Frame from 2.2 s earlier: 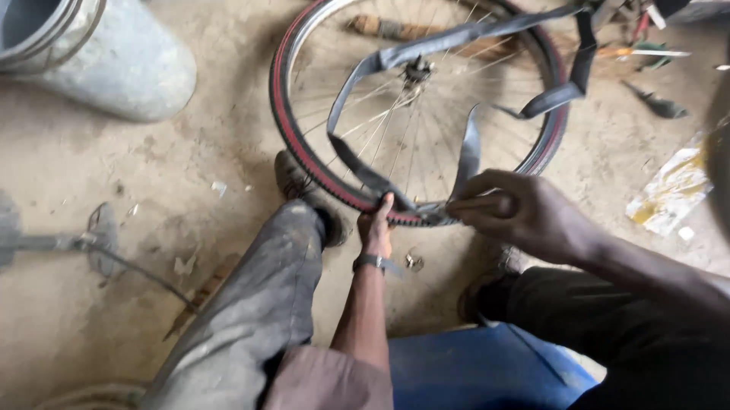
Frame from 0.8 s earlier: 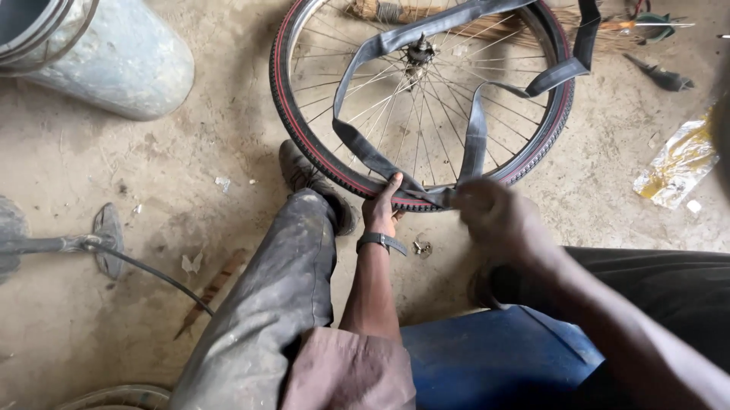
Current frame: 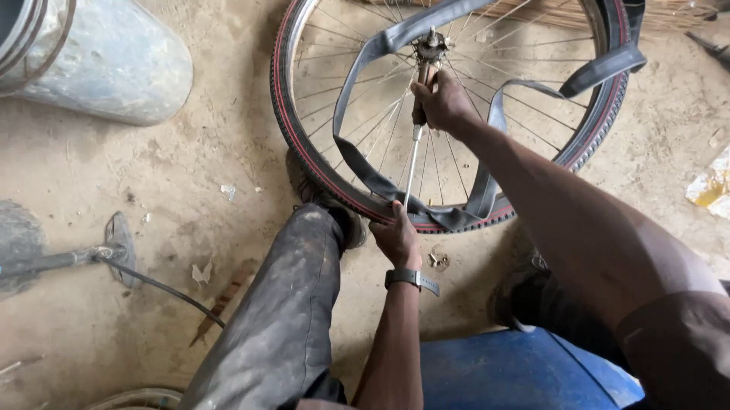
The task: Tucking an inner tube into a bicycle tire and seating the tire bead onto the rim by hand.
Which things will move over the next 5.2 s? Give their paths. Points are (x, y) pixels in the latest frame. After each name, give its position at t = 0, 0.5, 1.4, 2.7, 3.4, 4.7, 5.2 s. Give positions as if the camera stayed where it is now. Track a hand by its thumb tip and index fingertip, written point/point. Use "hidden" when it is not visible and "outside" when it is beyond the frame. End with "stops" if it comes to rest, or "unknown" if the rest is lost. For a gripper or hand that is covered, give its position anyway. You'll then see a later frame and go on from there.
bicycle wheel with red-striped tire: (436, 59) (443, 56) (450, 49) (446, 45) (445, 44) (448, 47) (441, 47)
black rubber inner tube: (428, 20) (437, 14) (443, 5) outside outside (442, 7) (447, 5)
wooden-handled screwdriver: (419, 128) (412, 126) (421, 125) (526, 164) (533, 156) (503, 180) (496, 155)
left hand: (395, 203)/(388, 218) (414, 201)/(398, 217) (405, 198)/(404, 210) (397, 191)/(392, 194) (401, 198)/(397, 206) (400, 192)/(399, 200) (391, 197)/(391, 204)
right hand: (415, 84)/(422, 90) (395, 110)/(411, 96) (403, 102)/(422, 110) (483, 178)/(473, 162) (494, 173)/(488, 173) (493, 202)/(472, 197) (492, 173)/(479, 171)

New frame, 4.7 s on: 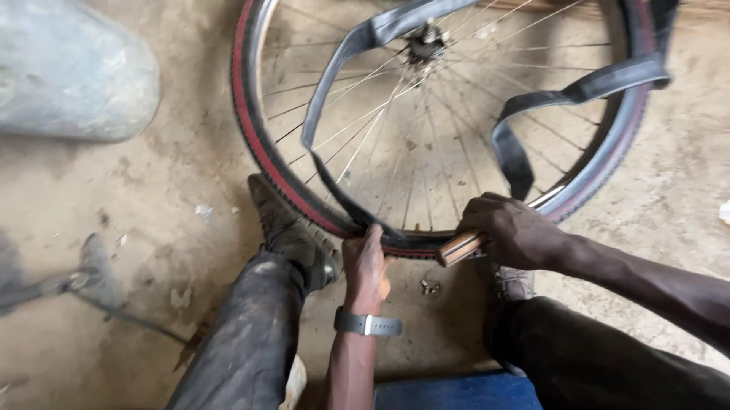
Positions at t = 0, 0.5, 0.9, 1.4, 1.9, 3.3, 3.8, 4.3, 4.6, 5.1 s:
black rubber inner tube: (422, 11) (428, 9) (443, 14) (486, 13) (483, 10) (492, 8) (488, 9) (491, 14) (489, 11) (491, 25)
wooden-handled screwdriver: (496, 225) (487, 198) (563, 174) (553, 173) (638, 242) stops
left hand: (380, 227)/(383, 232) (371, 232)/(374, 235) (361, 223)/(358, 229) (368, 234)/(367, 233) (328, 206)/(321, 198) (412, 261)/(422, 237) (405, 262)/(418, 241) (422, 274)/(429, 240) (417, 265)/(424, 246) (415, 272)/(413, 242)
right hand: (486, 245)/(462, 236) (484, 214)/(469, 208) (539, 184)/(541, 154) (537, 197)/(550, 170) (536, 237)/(530, 201) (490, 264)/(499, 228) (528, 253)/(526, 214) (484, 267)/(491, 225) (461, 267)/(462, 233) (438, 279)/(445, 240)

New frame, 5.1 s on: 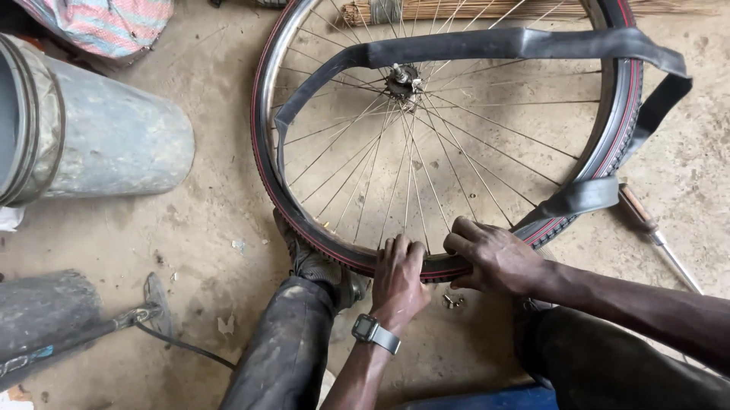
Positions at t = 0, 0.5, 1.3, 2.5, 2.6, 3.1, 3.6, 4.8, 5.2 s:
bicycle wheel with red-striped tire: (420, 93) (421, 94) (417, 92) (395, 105) (391, 104) (384, 105) (387, 106) (388, 105) (394, 105)
black rubber inner tube: (470, 44) (480, 60) (495, 57) (444, 36) (438, 36) (430, 38) (426, 38) (427, 35) (431, 34)
left hand: (429, 284)/(422, 255) (404, 289)/(395, 251) (430, 280)/(416, 256) (392, 291)/(390, 267) (391, 290)/(390, 267) (393, 286)/(391, 267) (391, 282)/(392, 265) (432, 289)/(420, 258) (375, 289)/(374, 266)
right hand: (450, 290)/(453, 252) (507, 265)/(502, 239) (696, 91)/(682, 84) (437, 242)/(420, 228) (438, 242)/(414, 218) (451, 243)/(444, 242) (466, 266)/(468, 247) (436, 292)/(432, 256) (421, 301)/(415, 262)

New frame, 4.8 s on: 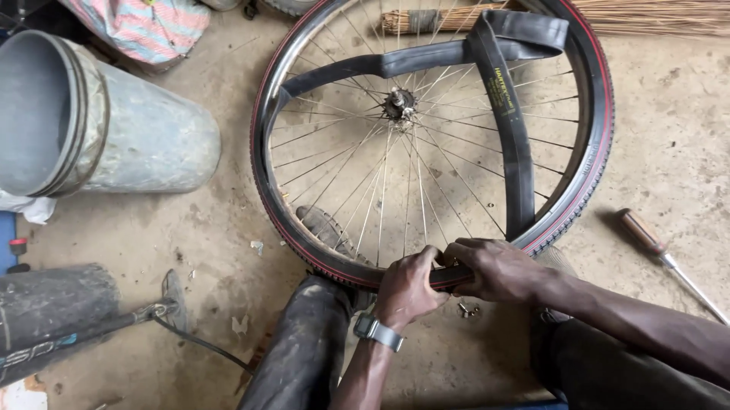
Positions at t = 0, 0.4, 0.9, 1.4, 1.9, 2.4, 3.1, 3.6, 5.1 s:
black rubber inner tube: (454, 52) (458, 52) (446, 49) (435, 48) (447, 50) (465, 59) (463, 68) (462, 85) (471, 108)
left hand: (449, 296)/(438, 265) (391, 294)/(392, 271) (378, 299)/(368, 265) (386, 296)/(373, 274) (453, 293)/(440, 273) (409, 306)/(401, 264) (410, 301)/(402, 279) (429, 303)/(421, 267) (426, 302)/(430, 277)
right hand: (453, 299)/(450, 263) (439, 306)/(433, 268) (462, 295)/(457, 275) (465, 291)/(451, 257) (516, 273)/(502, 233) (488, 281)/(492, 246) (477, 290)/(478, 252) (429, 308)/(434, 266) (472, 161)/(504, 124)

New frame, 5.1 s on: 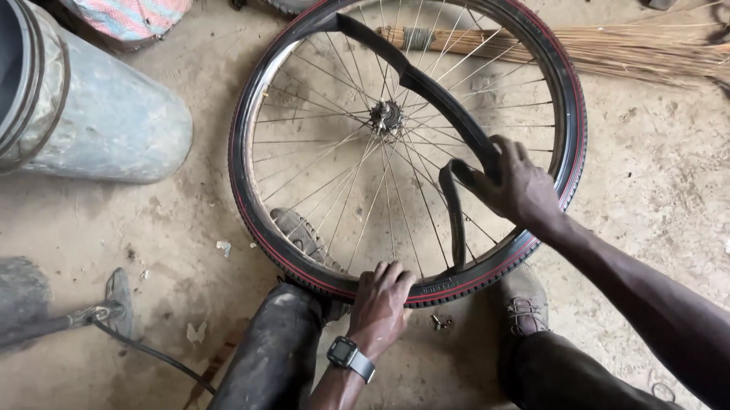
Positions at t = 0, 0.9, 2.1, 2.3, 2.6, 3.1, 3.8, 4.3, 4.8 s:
black rubber inner tube: (462, 120) (554, 50) (546, 88) (543, 96) (545, 96) (520, 93) (530, 96) (532, 109) (537, 113)
left hand: (407, 310)/(412, 284) (382, 306)/(409, 287) (371, 306)/(377, 284) (368, 310)/(365, 280) (332, 305)/(326, 261) (435, 309)/(408, 272) (354, 300)/(354, 276) (372, 311)/(364, 294) (372, 312)/(369, 284)
right hand: (462, 170)/(491, 138) (577, 72)/(584, 63) (447, 292)/(440, 271) (437, 309)/(439, 278) (418, 309)/(415, 285) (420, 328)/(419, 284) (438, 310)/(438, 282) (437, 313)/(430, 293) (412, 321)/(398, 288)

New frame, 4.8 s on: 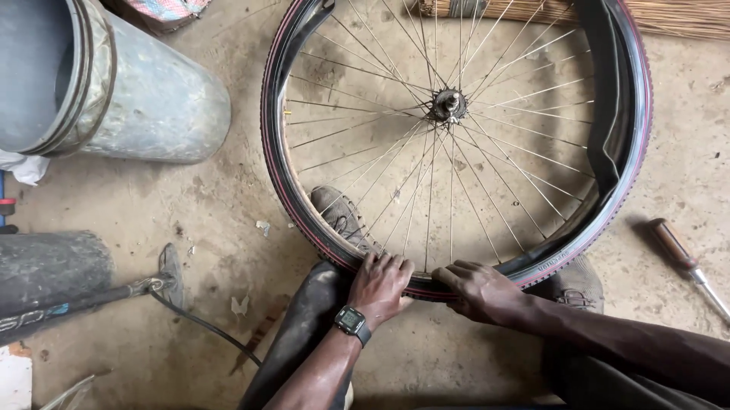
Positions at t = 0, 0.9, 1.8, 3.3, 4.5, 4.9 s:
black rubber inner tube: (607, 85) (606, 86) (609, 90) (607, 94) (624, 103) (618, 109)
left hand: (409, 299)/(407, 270) (379, 281)/(379, 270) (404, 295)/(402, 281) (450, 298)/(459, 281) (440, 307)/(436, 277) (442, 303)/(437, 288)
right hand: (451, 309)/(437, 276) (470, 305)/(461, 280) (483, 306)/(478, 275) (509, 294)/(506, 265) (522, 259)/(519, 257) (510, 276)/(507, 265)

